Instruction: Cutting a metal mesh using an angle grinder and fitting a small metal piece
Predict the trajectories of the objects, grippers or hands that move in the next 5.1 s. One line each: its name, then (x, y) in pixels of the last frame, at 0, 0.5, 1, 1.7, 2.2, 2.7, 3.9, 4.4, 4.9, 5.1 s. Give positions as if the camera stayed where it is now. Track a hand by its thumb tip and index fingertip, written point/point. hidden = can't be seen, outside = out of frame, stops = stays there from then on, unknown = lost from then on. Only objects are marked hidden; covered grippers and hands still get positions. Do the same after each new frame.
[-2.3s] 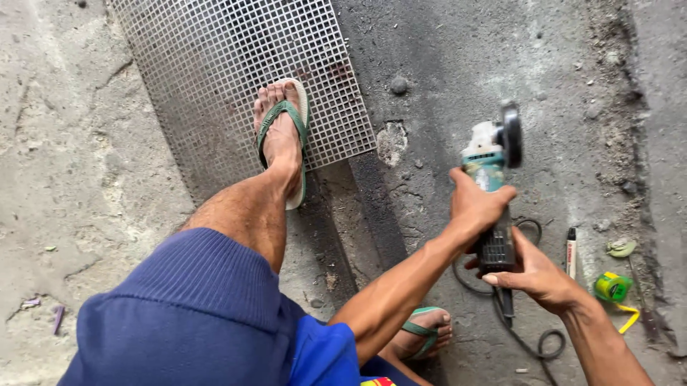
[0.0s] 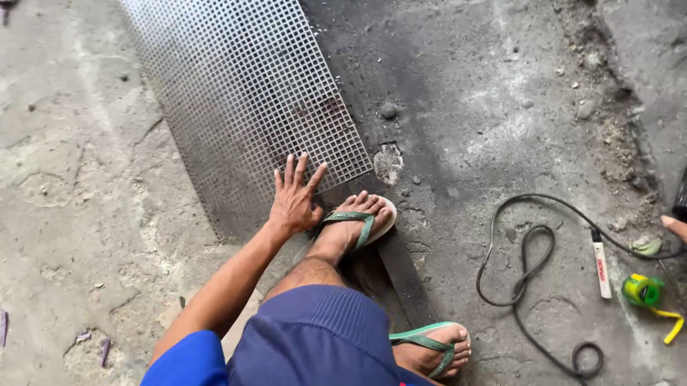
left hand: (315, 207)/(323, 165) (279, 200)/(308, 177) (275, 199)/(309, 171) (271, 207)/(305, 181) (275, 193)/(304, 171) (273, 196)/(302, 169) (275, 199)/(304, 169) stops

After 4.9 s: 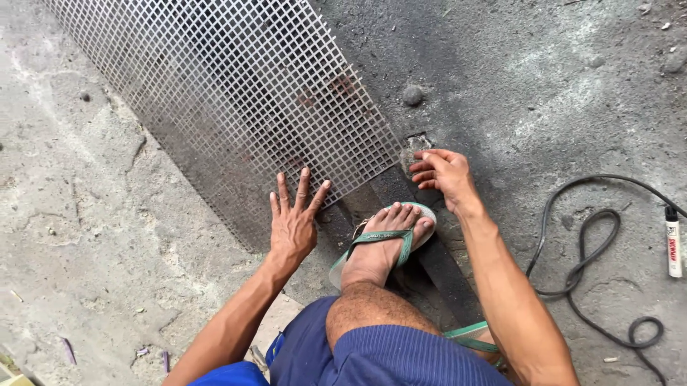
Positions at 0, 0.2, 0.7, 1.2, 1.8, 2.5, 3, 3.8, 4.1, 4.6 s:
left hand: (300, 223)/(326, 183) (301, 225)/(326, 183) (305, 226)/(325, 184) (303, 225)/(325, 183) (304, 225)/(324, 183) (307, 225)/(324, 183) (306, 225)/(324, 183) (307, 225)/(324, 183) (309, 225)/(326, 182) (315, 226)/(326, 181)
right hand: (426, 155)/(418, 154) (413, 151)/(412, 153) (406, 158)/(408, 156) (410, 152)/(408, 155) (409, 153)/(412, 153) (411, 150)/(411, 154) (412, 154)/(406, 157) (405, 158)/(406, 160) (432, 140)/(431, 142) (425, 150)/(419, 144)

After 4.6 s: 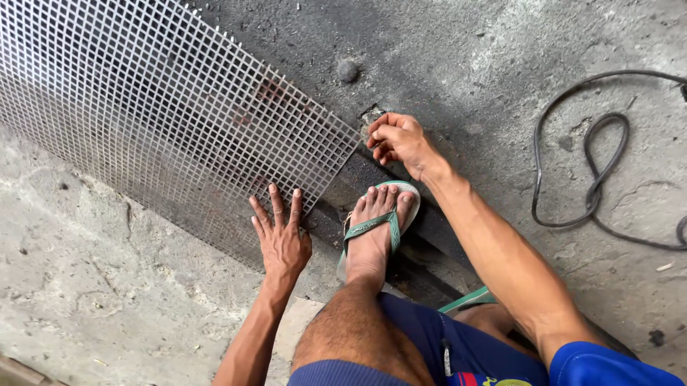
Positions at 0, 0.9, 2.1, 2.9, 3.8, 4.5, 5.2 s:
left hand: (302, 237)/(296, 192) (304, 238)/(296, 192) (302, 242)/(299, 193) (303, 245)/(303, 196) (308, 247)/(301, 196) (225, 92)/(181, 101) (227, 95)/(188, 98)
right hand: (376, 134)/(368, 129) (379, 134)/(365, 134) (376, 154)/(366, 147) (370, 139)/(369, 137) (370, 122)/(380, 121) (352, 149)/(356, 148) (361, 141)/(366, 148)

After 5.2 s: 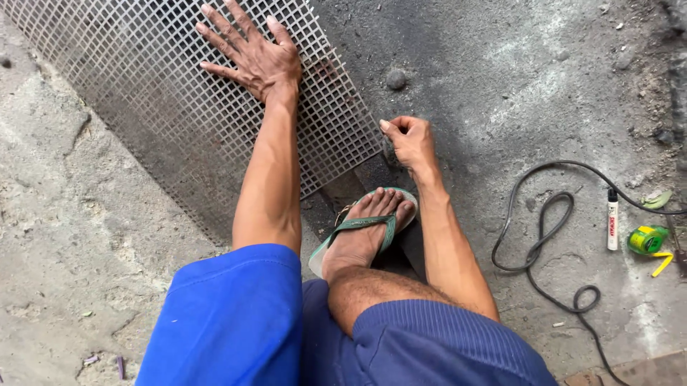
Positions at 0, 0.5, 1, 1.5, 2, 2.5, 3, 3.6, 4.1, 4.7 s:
left hand: (270, 21)/(224, 2) (274, 24)/(228, 2) (276, 23)/(232, 5) (277, 24)/(232, 2) (280, 24)/(233, 4) (284, 25)/(236, 6) (283, 24)/(237, 5) (287, 26)/(239, 6) (288, 26)/(242, 7) (283, 21)/outside
right hand: (384, 126)/(386, 134) (387, 131)/(390, 132) (396, 127)/(396, 130) (380, 112)/(381, 106) (381, 113)/(382, 114) (384, 107)/(387, 116) (397, 107)/(399, 106) (384, 102)/(387, 110) (386, 101)/(390, 109) (390, 95)/(403, 105)

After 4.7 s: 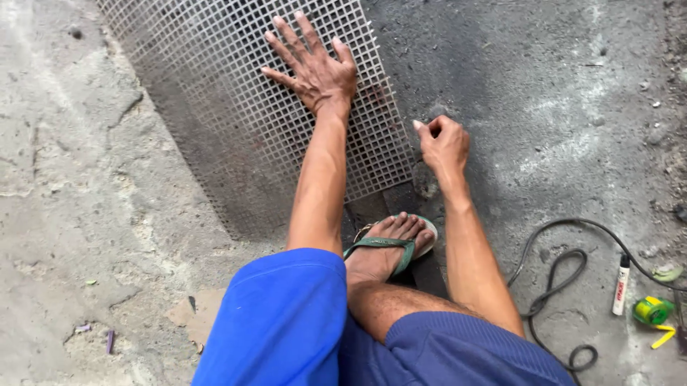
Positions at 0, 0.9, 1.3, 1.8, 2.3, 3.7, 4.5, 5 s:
right hand: (419, 125)/(429, 136) (411, 110)/(411, 123) (408, 119)/(407, 126) (431, 107)/(430, 115) (402, 105)/(405, 107) (403, 98)/(406, 99) (400, 98)/(400, 101) (412, 81)/(419, 98)

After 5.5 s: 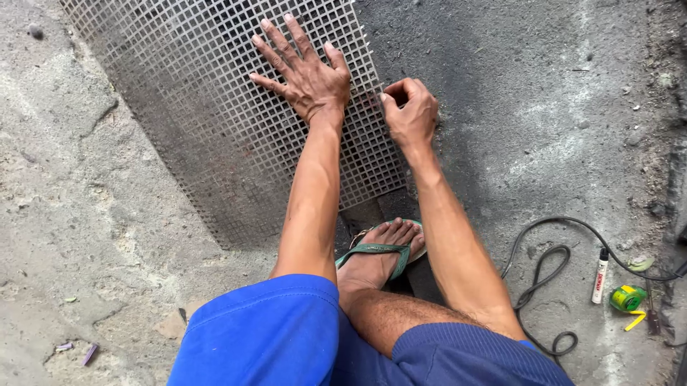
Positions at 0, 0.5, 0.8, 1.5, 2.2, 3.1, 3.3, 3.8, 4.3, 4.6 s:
left hand: (328, 47)/(287, 19) (326, 48)/(285, 20) (326, 49)/(287, 21) (327, 51)/(287, 24) (328, 55)/(288, 27) (328, 60)/(287, 33) stops
right hand: (387, 95)/(389, 97) (386, 95)/(388, 96) (388, 90)/(390, 100) (401, 80)/(409, 98) (385, 92)/(385, 93) (377, 79)/(377, 82) (382, 70)/(394, 84) (372, 63)/(377, 73) (377, 70)/(377, 69) (408, 52)/(401, 58)

